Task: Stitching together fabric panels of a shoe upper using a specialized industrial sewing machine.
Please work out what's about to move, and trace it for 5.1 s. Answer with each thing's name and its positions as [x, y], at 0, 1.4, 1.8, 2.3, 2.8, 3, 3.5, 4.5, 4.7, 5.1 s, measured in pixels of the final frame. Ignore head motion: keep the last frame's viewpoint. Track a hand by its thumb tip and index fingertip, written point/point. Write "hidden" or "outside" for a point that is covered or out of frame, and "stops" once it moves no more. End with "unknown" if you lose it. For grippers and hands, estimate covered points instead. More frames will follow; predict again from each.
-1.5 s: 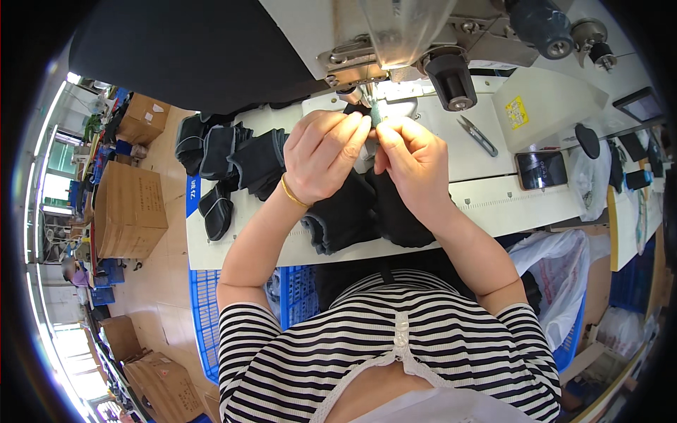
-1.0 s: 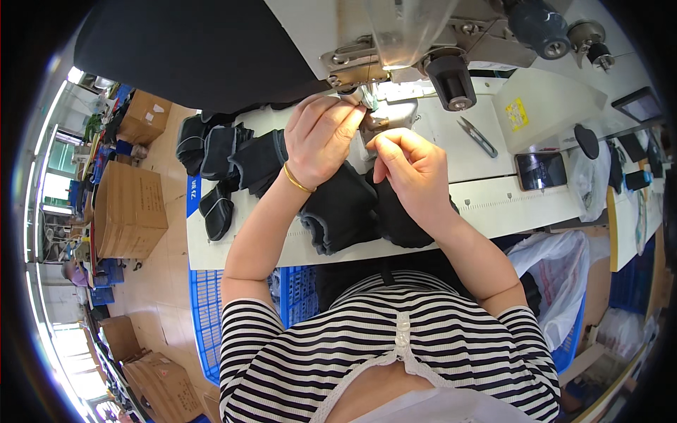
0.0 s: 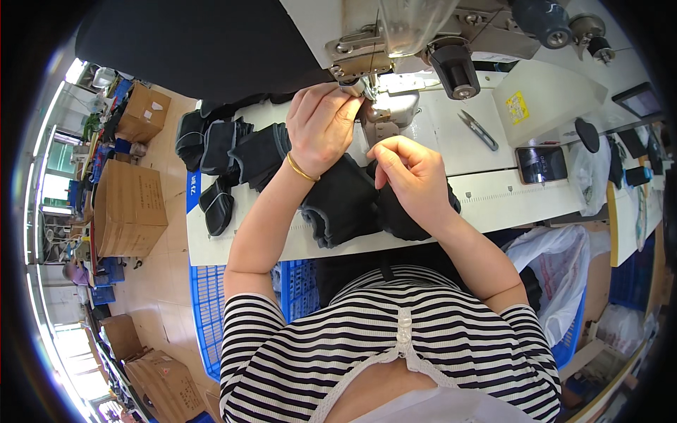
stitched black shoe upper piece: [354, 99] [258, 152] stops
dark fabric panel with grey edge: [344, 199] [351, 196] [370, 216] [378, 202] [386, 203] [384, 203] [369, 178] [361, 142] stops
glossy black leather panel: [400, 208] [404, 190] [392, 179] [405, 196] [404, 198] [403, 199] [393, 166] hidden hidden hidden
left hand: [353, 104]/[358, 94] [347, 166]/[341, 153] [365, 191]/[365, 183] [379, 173]/[371, 167] [384, 171]/[382, 158] [384, 173]/[381, 164] [352, 141]/[351, 131] [362, 102]/[360, 94] [362, 103]/[359, 95] [361, 97]/[345, 94]
right hand: [380, 150]/[373, 159] [429, 166]/[431, 159] [418, 166]/[417, 154] [399, 184]/[394, 170] [401, 177]/[400, 173] [401, 177]/[399, 173] [406, 188]/[405, 183] [402, 153]/[393, 157] stops

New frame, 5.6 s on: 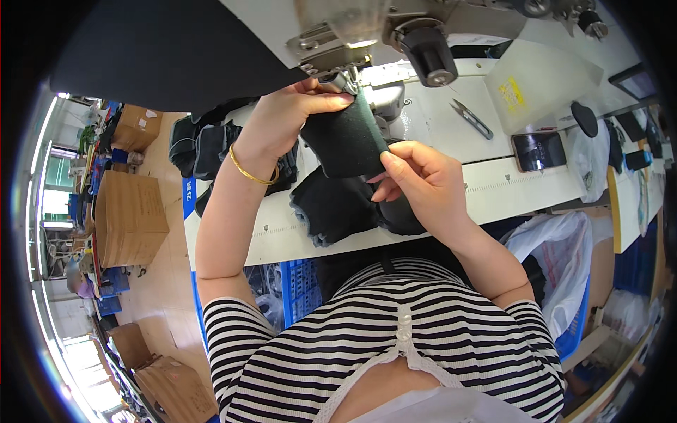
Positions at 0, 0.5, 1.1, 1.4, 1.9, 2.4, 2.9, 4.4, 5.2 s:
dark fabric panel with grey edge: [345, 139] [339, 131] [336, 116] [352, 106] [354, 106] [353, 107] [351, 107] [344, 109] [262, 115]
left hand: [344, 99]/[336, 93] [332, 90]/[337, 80] [311, 64]/[314, 53] [348, 119]/[333, 94] [354, 131]/[360, 120] [354, 145]/[368, 130] [349, 148]/[360, 125] [336, 106]/[345, 92] [253, 132]/[257, 104]
right hand: [387, 157]/[378, 162] [381, 148]/[371, 153] [372, 123]/[363, 130] [371, 123]/[362, 126] [380, 129]/[370, 130] [382, 126]/[371, 135] [376, 128]/[373, 142] [373, 135]/[364, 147] [406, 170]/[422, 142]

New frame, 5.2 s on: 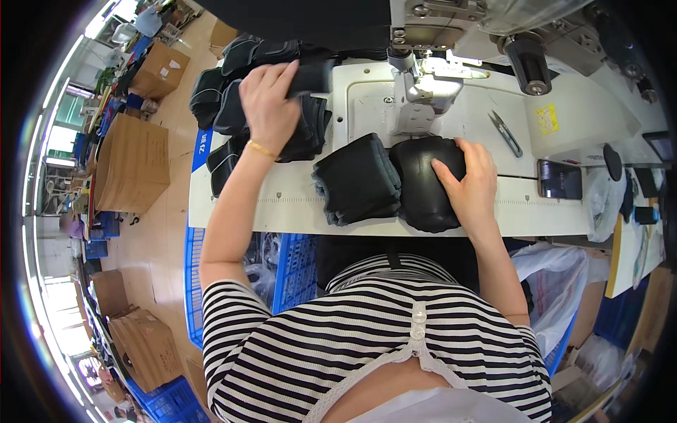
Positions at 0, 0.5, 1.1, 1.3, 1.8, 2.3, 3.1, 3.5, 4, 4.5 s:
dark fabric panel with grey edge: [304, 78] [281, 110] stops
dark fabric panel with grey edge: [355, 178] [366, 179] [368, 182] [378, 190] [400, 184] [407, 186] [397, 160] [400, 159] [409, 175] [393, 142]
glossy black leather panel: [427, 182] [424, 182] [446, 176] [447, 161] [445, 189] [442, 188] [440, 154] [431, 163] [417, 175] [404, 187]
left hand: [289, 93]/[301, 66] [368, 149]/[359, 130] [362, 149]/[356, 146] [382, 171]/[385, 162] [411, 156]/[404, 149] [415, 155]/[411, 144] [389, 121]/[386, 115] [391, 117]/[389, 113] [409, 131]/[403, 128] [400, 94]/[398, 87]
right hand: [436, 166]/[457, 142] [447, 164]/[459, 147] [476, 165]/[484, 149] [473, 160]/[478, 147] [431, 166]/[429, 154] [430, 162]/[427, 153] [435, 169]/[432, 166] [434, 168]/[433, 165] [435, 164]/[435, 162] [431, 143]/[422, 145]

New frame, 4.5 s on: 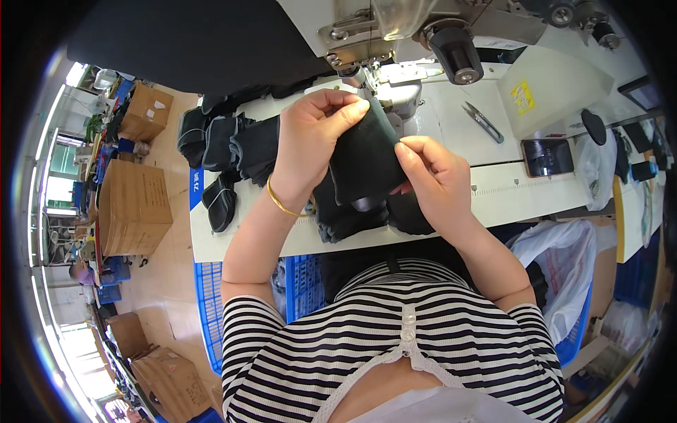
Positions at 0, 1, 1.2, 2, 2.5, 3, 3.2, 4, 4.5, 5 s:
dark fabric panel with grey edge: [365, 155] [361, 143] [359, 139] [366, 130] [360, 130] [360, 124] [355, 120] [368, 115] [371, 102] [371, 100]
glossy black leather panel: [366, 202] [357, 190] [351, 185] [366, 177] [358, 176] [359, 164] [356, 160] hidden hidden hidden
left hand: [361, 108]/[360, 101] [361, 91]/[360, 90] [357, 88]/[357, 84] [353, 95]/[354, 85] [349, 91]/[350, 78] [345, 79]/[351, 70] [338, 76]/[342, 66] [368, 130]/[365, 105] [371, 127]/[380, 118] [369, 139]/[380, 123]
right hand: [399, 150]/[392, 153] [396, 135]/[387, 139] [394, 134]/[384, 138] [397, 151]/[388, 156] [395, 148]/[384, 153] [394, 135]/[382, 138] [392, 128]/[380, 132] [390, 122]/[380, 118] [396, 124]/[387, 127] [394, 122]/[386, 129]

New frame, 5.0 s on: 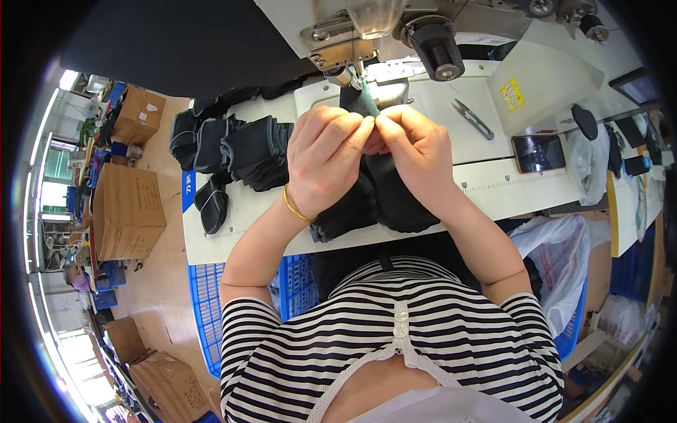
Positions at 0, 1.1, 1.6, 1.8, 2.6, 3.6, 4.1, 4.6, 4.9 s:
dark fabric panel with grey edge: [359, 99] [355, 94] [348, 89] [348, 92] [340, 102] [245, 145] stops
dark fabric panel with grey edge: [348, 206] [348, 206] [348, 206] [348, 206] [348, 206] [339, 197] [361, 210] [374, 197] [377, 197]
glossy black leather panel: [402, 197] [402, 197] [402, 197] [402, 197] [402, 197] [395, 186] [387, 166] [399, 191] [394, 195]
left hand: [357, 138]/[367, 123] [342, 126]/[356, 102] [340, 101]/[349, 87] [343, 98]/[347, 87] [341, 98]/[337, 85] [341, 164]/[332, 150] [354, 187]/[357, 176] [369, 169]/[363, 163] [374, 163]/[368, 155]
right hand: [382, 121]/[375, 128] [375, 118]/[367, 127] [375, 126]/[368, 136] [373, 130]/[366, 139] [385, 153]/[384, 151] [422, 151]/[423, 144] [415, 152]/[413, 142] [394, 170]/[390, 160] [394, 167]/[391, 159]

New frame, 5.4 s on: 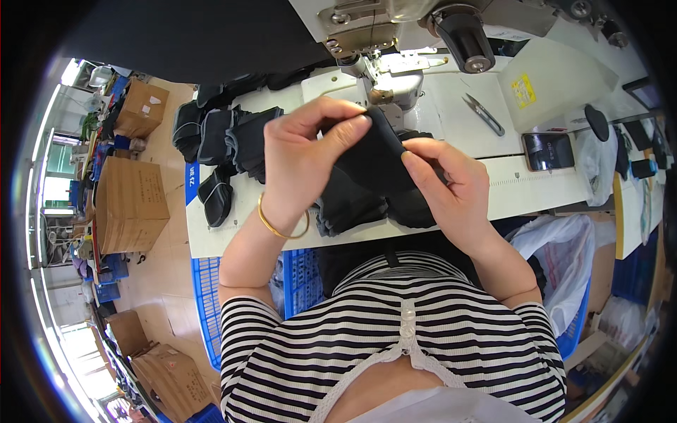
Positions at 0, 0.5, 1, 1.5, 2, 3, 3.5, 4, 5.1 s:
dark fabric panel with grey edge: [372, 155] [362, 136] [360, 137] [359, 132] [355, 128] [357, 121] [353, 108] [349, 101] [369, 88]
glossy black leather panel: [389, 190] [369, 191] [357, 192] [355, 183] [352, 177] [351, 168] [348, 150] [346, 137] hidden
left hand: [365, 127]/[364, 117] [358, 96]/[358, 85] [360, 89]/[362, 82] [359, 85]/[360, 79] [354, 80]/[350, 74] [351, 80]/[349, 70] [341, 67]/[343, 47] [325, 64]/[326, 50] [368, 135]/[381, 111]
right hand: [408, 159]/[405, 150] [406, 148]/[399, 144] [406, 134]/[394, 135] [404, 133]/[393, 133] [401, 131]/[390, 131] [394, 140]/[384, 143] [392, 121]/[380, 124] [385, 106]/[372, 112] [398, 114]/[389, 124]

